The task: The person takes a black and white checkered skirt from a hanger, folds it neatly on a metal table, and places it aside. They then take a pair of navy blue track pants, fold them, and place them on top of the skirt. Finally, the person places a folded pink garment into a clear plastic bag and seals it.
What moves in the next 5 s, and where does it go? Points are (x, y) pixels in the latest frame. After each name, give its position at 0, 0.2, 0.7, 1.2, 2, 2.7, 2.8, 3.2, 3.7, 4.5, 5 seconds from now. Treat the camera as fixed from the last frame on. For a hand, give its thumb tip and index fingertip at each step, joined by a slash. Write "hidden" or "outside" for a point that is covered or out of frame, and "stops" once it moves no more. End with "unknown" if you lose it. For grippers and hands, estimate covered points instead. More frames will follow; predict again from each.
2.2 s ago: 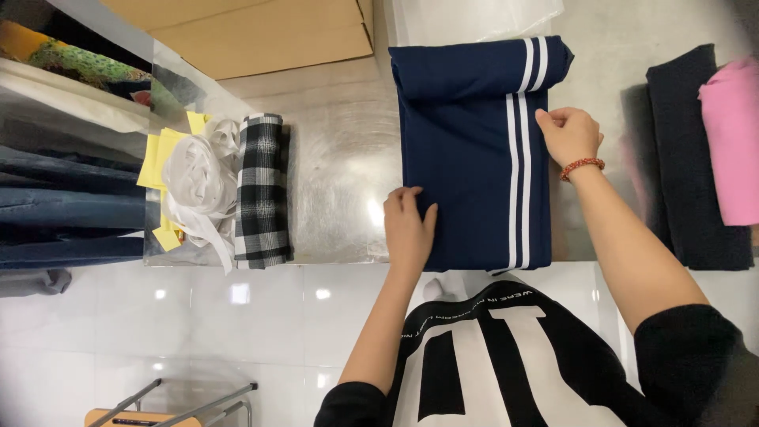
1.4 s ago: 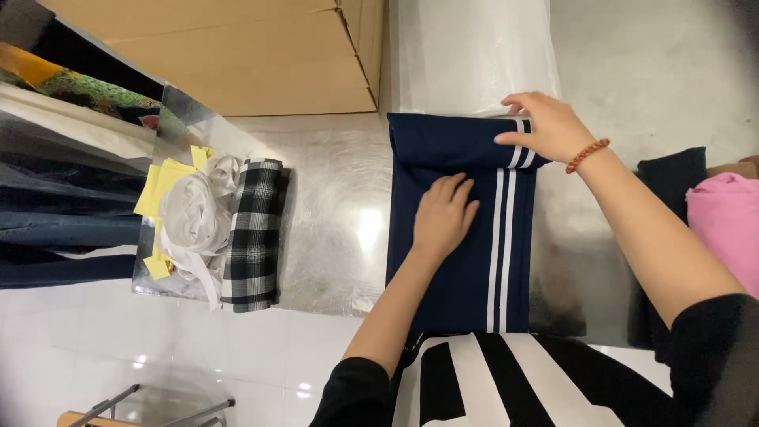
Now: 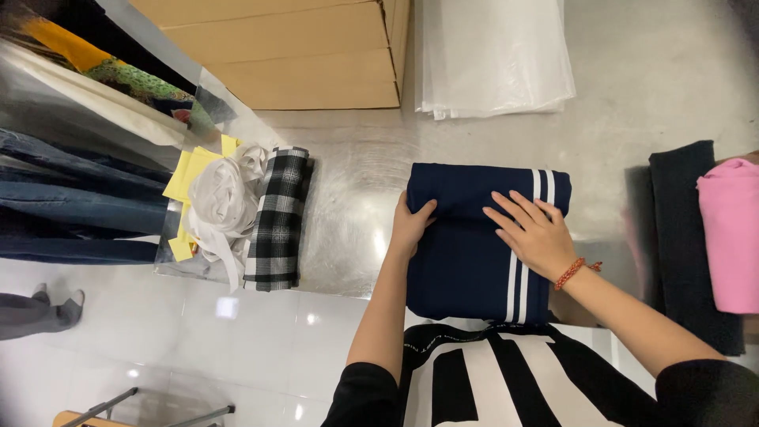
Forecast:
navy track pants with white stripes: (482, 237) (479, 244) (477, 271) (482, 284) (487, 240) (491, 213) (494, 218) (499, 236) (488, 248) (485, 245) (340, 208)
left hand: (442, 198)/(423, 187) (435, 218)/(421, 199) (447, 262)/(398, 179) (439, 282)/(463, 219) (457, 178)/(474, 162) (467, 186)/(469, 139) (466, 189)/(466, 148) (470, 216)/(474, 204) (468, 243)/(466, 219) (493, 266)/(465, 218) (358, 226)/(317, 196)
right hand: (497, 226)/(485, 205) (503, 210)/(507, 170) (514, 248)/(520, 218) (527, 300)/(511, 286) (513, 207)/(523, 154) (518, 172)/(518, 137) (522, 182)/(521, 148) (520, 216)/(528, 198) (503, 226)/(498, 177) (514, 274)/(500, 245) (431, 256)/(427, 228)

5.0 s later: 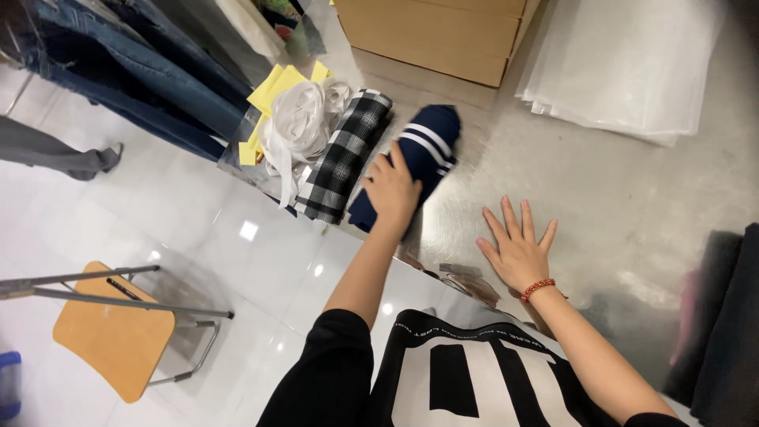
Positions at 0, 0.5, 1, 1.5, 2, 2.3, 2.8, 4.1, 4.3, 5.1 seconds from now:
navy track pants with white stripes: (409, 164) (370, 159) (364, 160) stops
clear plastic bag: (624, 65) (624, 65) (624, 65) (624, 65) (624, 65) (624, 65) (624, 65) (628, 46) (637, 58) (619, 58)
left hand: (419, 186)/(393, 145) (380, 176)/(370, 127) (465, 218)/(457, 187) (471, 247)/(474, 218) (476, 253)/(473, 219) (474, 259)/(468, 221) (468, 256)/(466, 222) (527, 215)/(503, 154) (526, 213)/(503, 153) (517, 102)/(501, 99)
right hand: (480, 240)/(484, 212) (480, 239)/(485, 214) (577, 263)/(607, 251) (580, 313)/(609, 303) (553, 311)/(603, 302) (550, 310)/(601, 303) (551, 311)/(589, 299) (680, 111)/(686, 110) (693, 126)/(695, 129) (639, 144)/(629, 146)

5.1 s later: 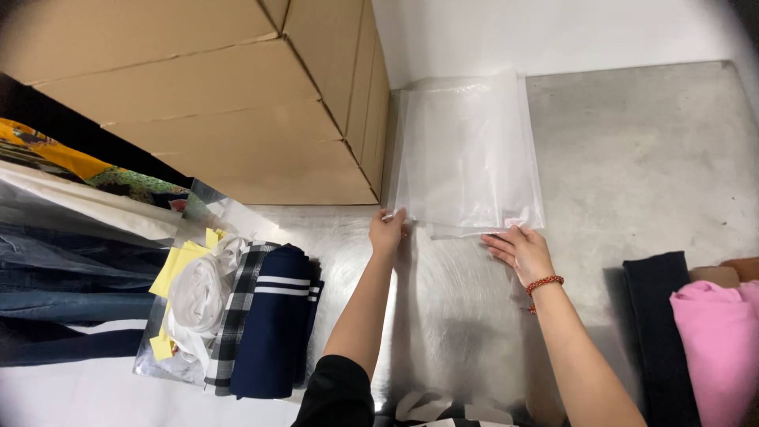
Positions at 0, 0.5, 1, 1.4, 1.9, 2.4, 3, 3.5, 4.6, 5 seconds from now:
clear plastic bag: (467, 154) (444, 171) (442, 276) (436, 362) (450, 362) (471, 306) (453, 309) (452, 327) (452, 341) (453, 335)
left hand: (405, 212)/(392, 210) (408, 257)/(400, 235) (448, 363)/(459, 349) (499, 406)/(507, 407) (524, 329)/(518, 325) (514, 254)/(508, 216) (424, 378)/(417, 346) (436, 385)/(427, 349) outside (424, 407)/(422, 408)
right hand: (511, 226)/(507, 225) (503, 211)/(499, 215) (508, 294)/(525, 274) (559, 348)/(558, 335) (510, 351)/(533, 326) (531, 354)/(537, 327) (558, 337)/(558, 326) (547, 426)/(550, 419) outside outside

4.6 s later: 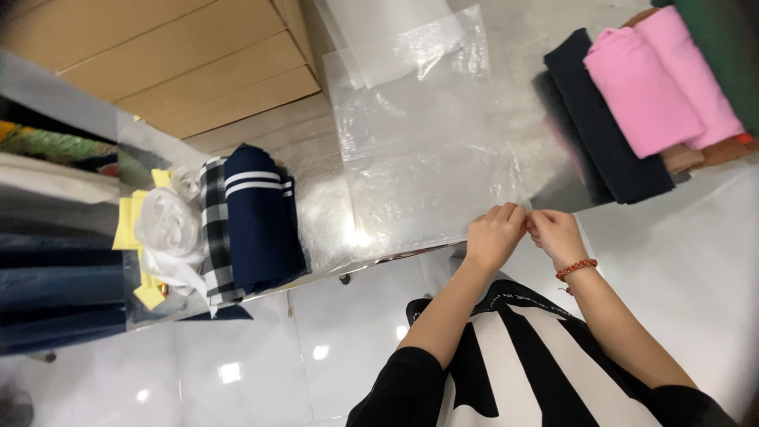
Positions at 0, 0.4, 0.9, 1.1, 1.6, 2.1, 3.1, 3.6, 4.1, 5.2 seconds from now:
clear plastic bag: (425, 136) (427, 128) (429, 135) (427, 136) (428, 135) (428, 136) (449, 78) (430, 68) (500, 102) (451, 111)
left hand: (516, 218)/(516, 221) (420, 240)/(419, 239) (399, 253)/(381, 240) (418, 246)/(409, 231) (420, 248)/(417, 234) (416, 243)/(420, 237) (426, 207)/(463, 194) (449, 197)/(486, 192) (481, 192)/(516, 177) (431, 219)/(446, 189)
right hand: (531, 219)/(528, 228) (546, 208)/(544, 218) (547, 192)/(547, 204) (553, 192)/(548, 205) (528, 202)/(516, 213) (467, 246)/(463, 255) (393, 122)/(397, 75) (408, 74)/(444, 6) (424, 73)/(438, 7) (544, 194)/(527, 198)

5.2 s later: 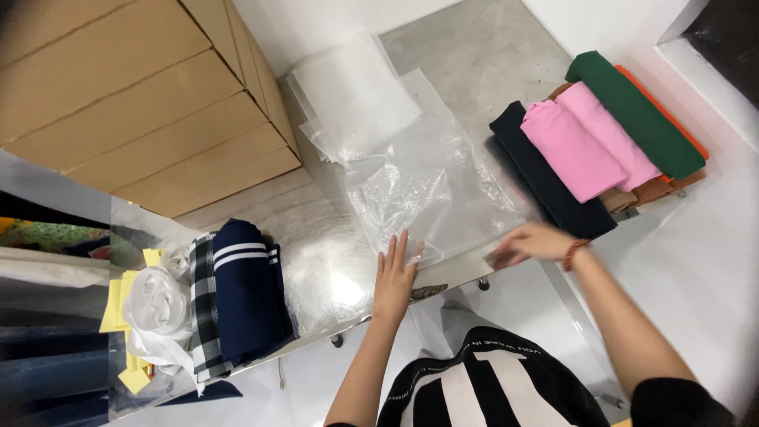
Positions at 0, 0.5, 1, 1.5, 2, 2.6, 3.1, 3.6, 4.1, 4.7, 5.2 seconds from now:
clear plastic bag: (417, 176) (414, 177) (412, 185) (411, 187) (420, 188) (405, 218) (411, 221) (411, 222) (386, 238) (429, 253) (417, 248)
rolled pink garment: (572, 151) (568, 150) (555, 157) (585, 230) (485, 276) (439, 224) (432, 231) (428, 229) (395, 235) (444, 259) (416, 238)
left hand: (412, 273)/(421, 244) (396, 284)/(413, 250) (397, 284)/(406, 250) (398, 270)/(414, 231) (452, 291)/(468, 259) (436, 316)/(449, 298) (398, 318)/(387, 314) (415, 319)/(412, 321) (388, 350)/(388, 351) (387, 310)/(383, 309) (377, 310)/(367, 312)
right hand: (509, 242)/(495, 246) (552, 156)/(585, 127) (541, 166)/(568, 134) (588, 232)/(605, 212) (478, 281)/(515, 259) (430, 240)/(461, 212) (478, 257)/(498, 221) (430, 268)/(427, 240) (415, 265)/(398, 245) (456, 306)/(441, 275) (427, 277)/(410, 257)

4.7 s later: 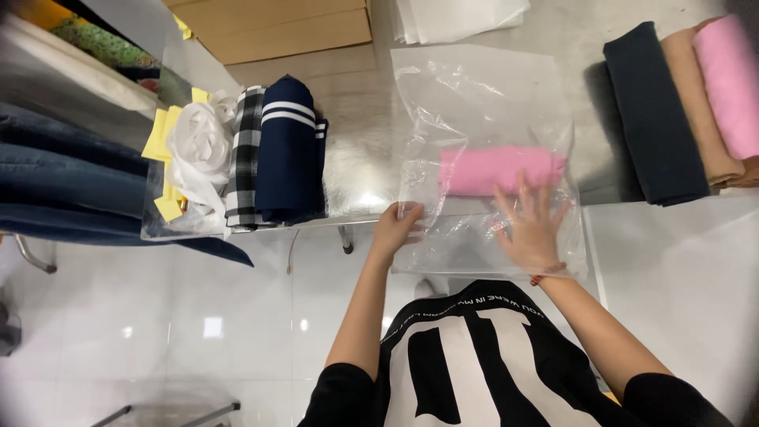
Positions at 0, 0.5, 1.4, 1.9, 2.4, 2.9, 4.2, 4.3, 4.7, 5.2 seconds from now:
clear plastic bag: (486, 160) (472, 156) (436, 164) (451, 158) (452, 162) (452, 172) (445, 147) (444, 145) (432, 148) (430, 148)
rolled pink garment: (500, 171) (476, 143) (410, 85) (417, 83) (423, 73) stops
left hand: (424, 205)/(417, 207) (411, 206)/(400, 207) (395, 228)/(386, 225) (388, 229)/(392, 230) (380, 226)/(388, 234) (379, 195)/(379, 197) (365, 179)/(368, 181) (362, 178)/(367, 181) (362, 193)/(346, 193) (351, 180)/(327, 166)
right hand: (494, 223)/(492, 185) (472, 188)/(462, 163) (430, 115)/(399, 93) (448, 128)/(438, 117) (455, 131)/(457, 95) (493, 241)/(489, 190) (328, 102)/(331, 103) (330, 103)/(332, 105) (334, 88)/(334, 87) (431, 124)/(424, 122)

